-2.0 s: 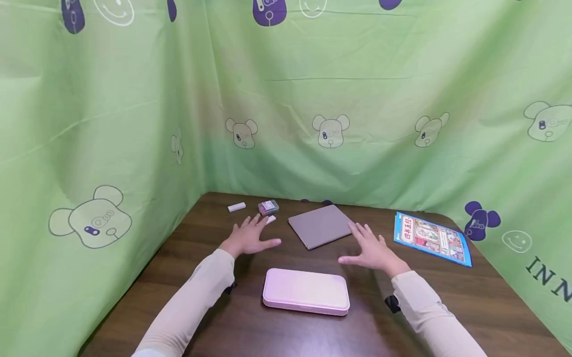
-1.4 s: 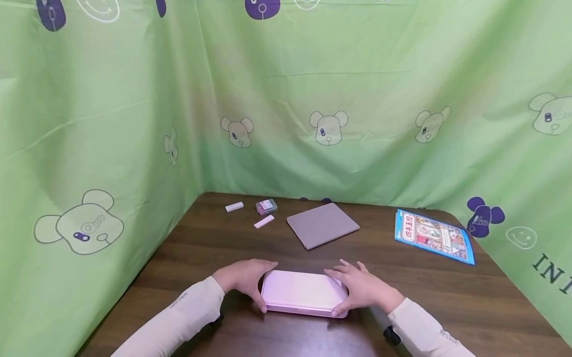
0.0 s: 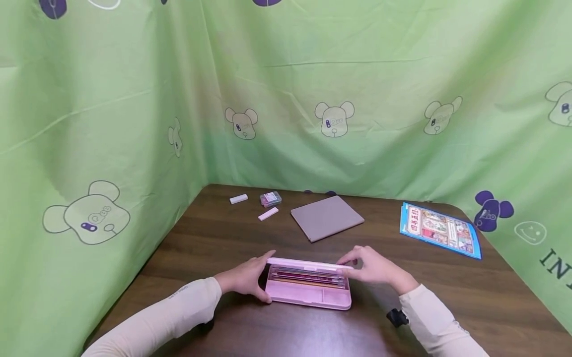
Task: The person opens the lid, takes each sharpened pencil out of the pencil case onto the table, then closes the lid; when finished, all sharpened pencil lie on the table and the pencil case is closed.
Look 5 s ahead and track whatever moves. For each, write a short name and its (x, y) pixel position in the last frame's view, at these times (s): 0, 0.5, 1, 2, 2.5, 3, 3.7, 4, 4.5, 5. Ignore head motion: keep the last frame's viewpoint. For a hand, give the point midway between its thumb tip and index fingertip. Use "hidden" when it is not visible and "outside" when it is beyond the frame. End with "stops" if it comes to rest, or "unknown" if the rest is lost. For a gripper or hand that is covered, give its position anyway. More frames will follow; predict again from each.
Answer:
dark red striped pencil: hidden hidden hidden hidden (309, 274) (342, 271) (386, 276) stops
right hand: (343, 272) (338, 240) (339, 235) (342, 288) (347, 281) (383, 277) (428, 284) (427, 290) (425, 287) (398, 279)

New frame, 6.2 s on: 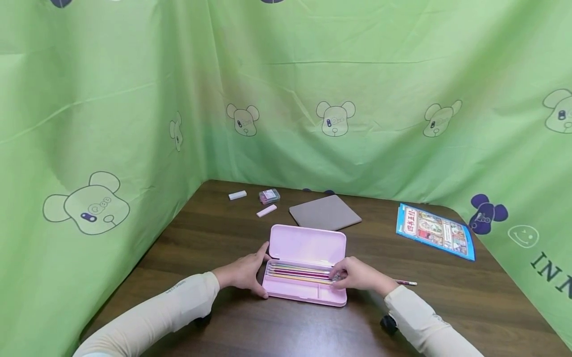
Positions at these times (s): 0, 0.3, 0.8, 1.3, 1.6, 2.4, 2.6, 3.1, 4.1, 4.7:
yellow pencil: (304, 279) (304, 279) (304, 274) (309, 267) (326, 265) (375, 271) (383, 274) (381, 283) (376, 282) hidden
right hand: (335, 287) (331, 284) (334, 283) (344, 271) (360, 271) (408, 279) (417, 285) (413, 293) (376, 279) (346, 278)

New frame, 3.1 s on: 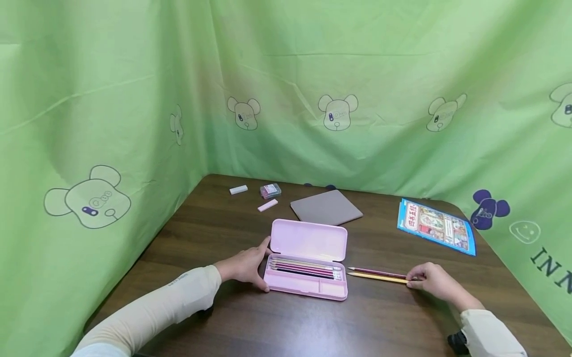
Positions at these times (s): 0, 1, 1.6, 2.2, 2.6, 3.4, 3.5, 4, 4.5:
right hand: (414, 288) (378, 275) (348, 273) (335, 279) (334, 279) (332, 278) (332, 277) (333, 276) (350, 270)

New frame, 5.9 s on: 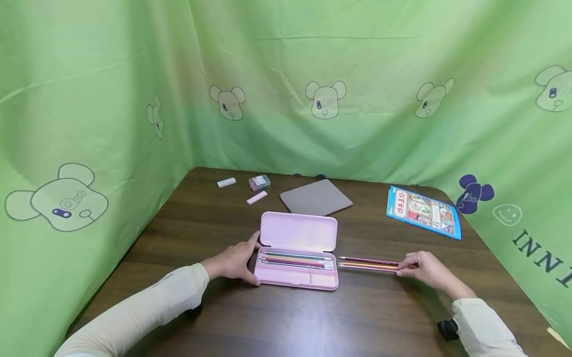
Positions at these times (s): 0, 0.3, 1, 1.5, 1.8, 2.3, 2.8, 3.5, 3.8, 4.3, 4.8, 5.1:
magenta pencil: (296, 263) (296, 263) (296, 263) (296, 263) (296, 263) (296, 263) (296, 263) (297, 262) (302, 258) (323, 248) (355, 253) (370, 253)
right hand: (402, 277) (403, 280) (375, 263) (349, 261) (337, 264) (331, 270) (331, 271) (333, 270) (336, 262) (360, 256) (390, 260) (406, 262)

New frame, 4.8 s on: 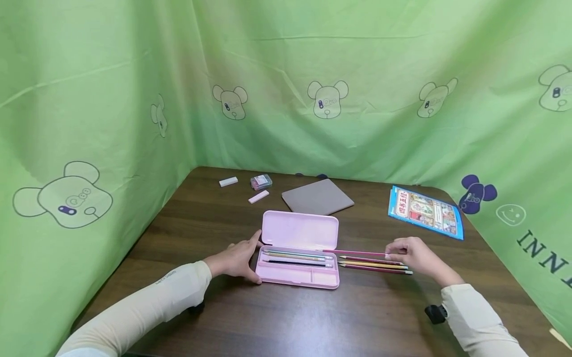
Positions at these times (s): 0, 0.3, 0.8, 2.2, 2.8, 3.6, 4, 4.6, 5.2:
magenta pencil: (356, 252) (372, 252) (374, 256) (370, 258) stops
pale yellow pencil: (299, 256) (299, 256) (299, 256) (299, 256) (299, 256) (299, 256) (297, 259) (297, 258) (327, 247)
right hand: (392, 260) (407, 262) (411, 265) (362, 260) (333, 263) (325, 268) (326, 269) (326, 263) (359, 253)

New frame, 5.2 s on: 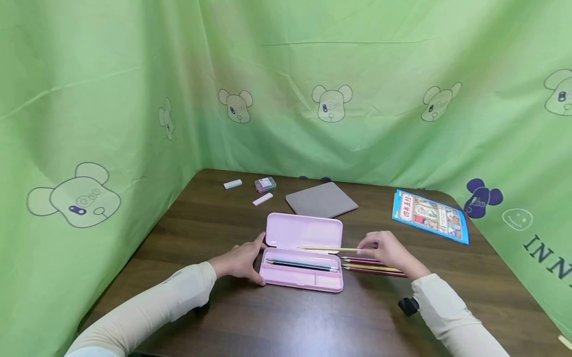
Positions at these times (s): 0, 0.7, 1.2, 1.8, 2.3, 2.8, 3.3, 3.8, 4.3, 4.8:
pale yellow pencil: (332, 249) (376, 260) (376, 276) stops
light blue pencil: (303, 264) (303, 264) (303, 264) (303, 264) (303, 264) (302, 263) (303, 261) (322, 249) (352, 254) (377, 260)
right hand: (363, 256) (411, 272) (410, 284) (382, 267) (343, 264) (333, 271) (336, 267) (357, 258) (387, 263) (417, 273)

